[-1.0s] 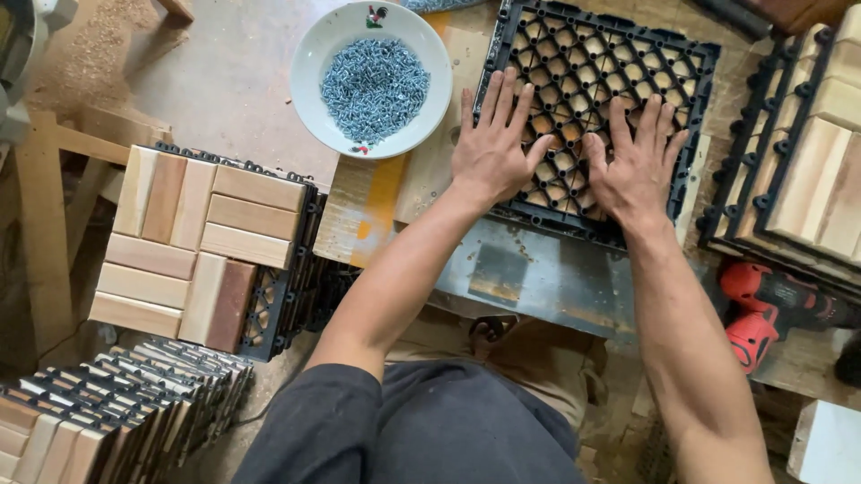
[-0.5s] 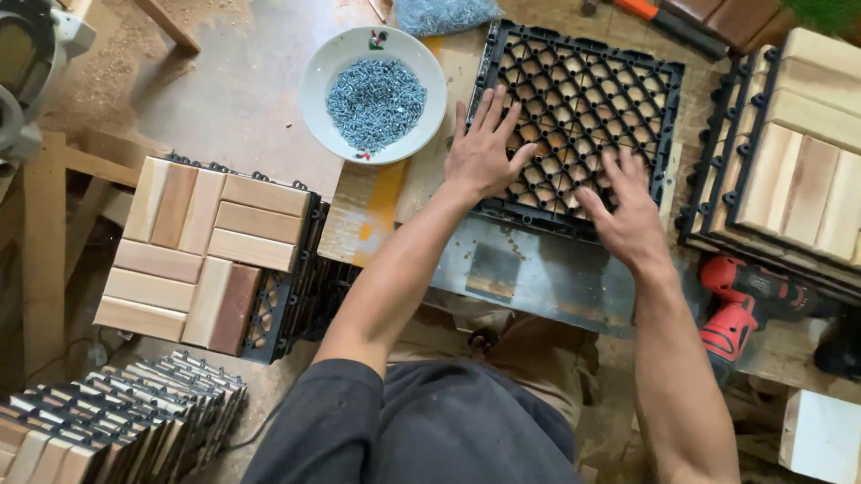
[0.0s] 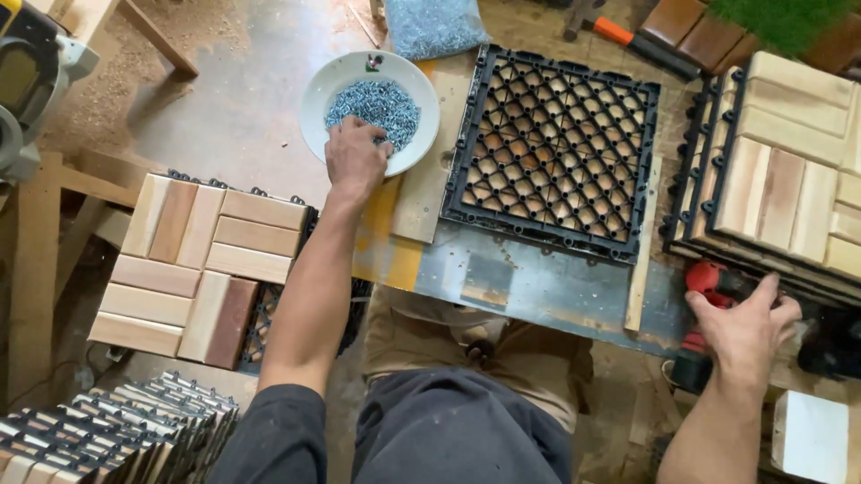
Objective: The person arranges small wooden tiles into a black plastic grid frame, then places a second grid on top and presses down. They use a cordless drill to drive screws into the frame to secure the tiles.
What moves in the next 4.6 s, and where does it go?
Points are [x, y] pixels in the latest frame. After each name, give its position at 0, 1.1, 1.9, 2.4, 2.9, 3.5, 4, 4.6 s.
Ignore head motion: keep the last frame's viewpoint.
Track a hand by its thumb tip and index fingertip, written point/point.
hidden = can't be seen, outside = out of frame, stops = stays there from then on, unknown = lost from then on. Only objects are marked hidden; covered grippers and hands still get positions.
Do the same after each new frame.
red cordless drill: [713, 298] [622, 288] [624, 242] [585, 186] [582, 171] [537, 153] [511, 190] [687, 267]
small metal screw: hidden [475, 169] [481, 188] [462, 200] [457, 191] hidden hidden hidden
left hand: [389, 146]/[383, 138] [466, 163]/[477, 161] [475, 171]/[482, 170] [476, 226]/[489, 158] [477, 225]/[490, 159] [474, 227]/[488, 159] [473, 225]/[486, 158] [524, 210]/[531, 159]
right hand: [694, 299]/[774, 281] [608, 300]/[591, 268] [592, 255]/[604, 191] [539, 198]/[545, 170] [529, 190]/[533, 167] [490, 196]/[494, 181] [499, 238]/[472, 173] [644, 272]/[693, 202]

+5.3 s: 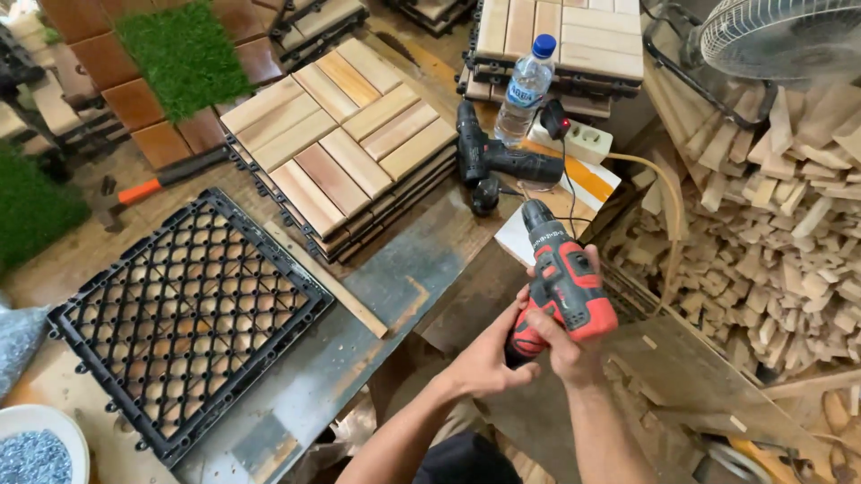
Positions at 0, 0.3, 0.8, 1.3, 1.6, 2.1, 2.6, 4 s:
red cordless drill: [561, 288] [498, 248] [430, 176] [374, 121] [341, 126] [360, 129] [360, 129] [350, 139]
black cordless drill: [492, 157] [492, 157] [492, 157] [492, 157] [492, 157] [472, 150] [499, 120] [346, 295]
left hand: [543, 362]/[533, 287] [517, 314]/[499, 257] [454, 238]/[418, 185] [431, 242]/[410, 209] [386, 200]/[375, 168] [420, 204]/[389, 140] [424, 205]/[392, 144] [281, 224]/[289, 246]
right hand: [528, 309]/[585, 245] [473, 294]/[525, 218] [414, 224]/[422, 187] [392, 160]/[383, 113] [370, 155]/[349, 123] [486, 174]/[477, 134] [468, 156]/[480, 135] [367, 182]/[372, 135]

